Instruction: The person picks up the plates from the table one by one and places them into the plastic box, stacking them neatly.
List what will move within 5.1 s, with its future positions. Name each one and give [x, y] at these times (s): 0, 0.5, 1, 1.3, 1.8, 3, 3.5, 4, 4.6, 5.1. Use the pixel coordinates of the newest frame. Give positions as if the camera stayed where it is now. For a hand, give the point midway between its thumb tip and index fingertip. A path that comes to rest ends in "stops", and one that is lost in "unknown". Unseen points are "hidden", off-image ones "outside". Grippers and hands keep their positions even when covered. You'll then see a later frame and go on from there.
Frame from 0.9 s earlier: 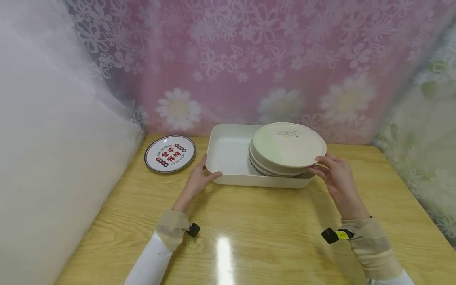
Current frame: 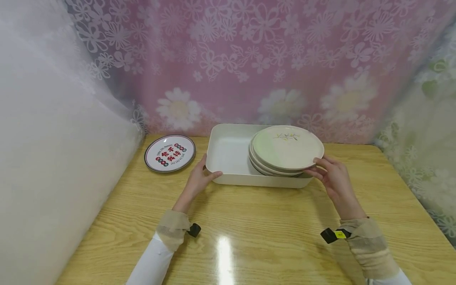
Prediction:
right hand: [321, 154] [320, 154] [317, 159] [316, 157] [320, 153] [318, 167] stops

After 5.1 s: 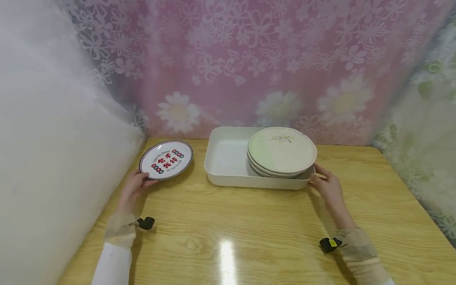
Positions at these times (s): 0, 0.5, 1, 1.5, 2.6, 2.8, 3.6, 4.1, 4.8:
white plate with red Chinese characters: [166, 160] [183, 159] [217, 180] [248, 212] [253, 207] [257, 197] [286, 142] [286, 145] [285, 146]
left hand: [154, 171] [165, 166] [194, 177] [224, 197] [222, 178] [216, 166] stops
right hand: [317, 168] [317, 169] [313, 184] [284, 199] [291, 200] [296, 193] [318, 149] stops

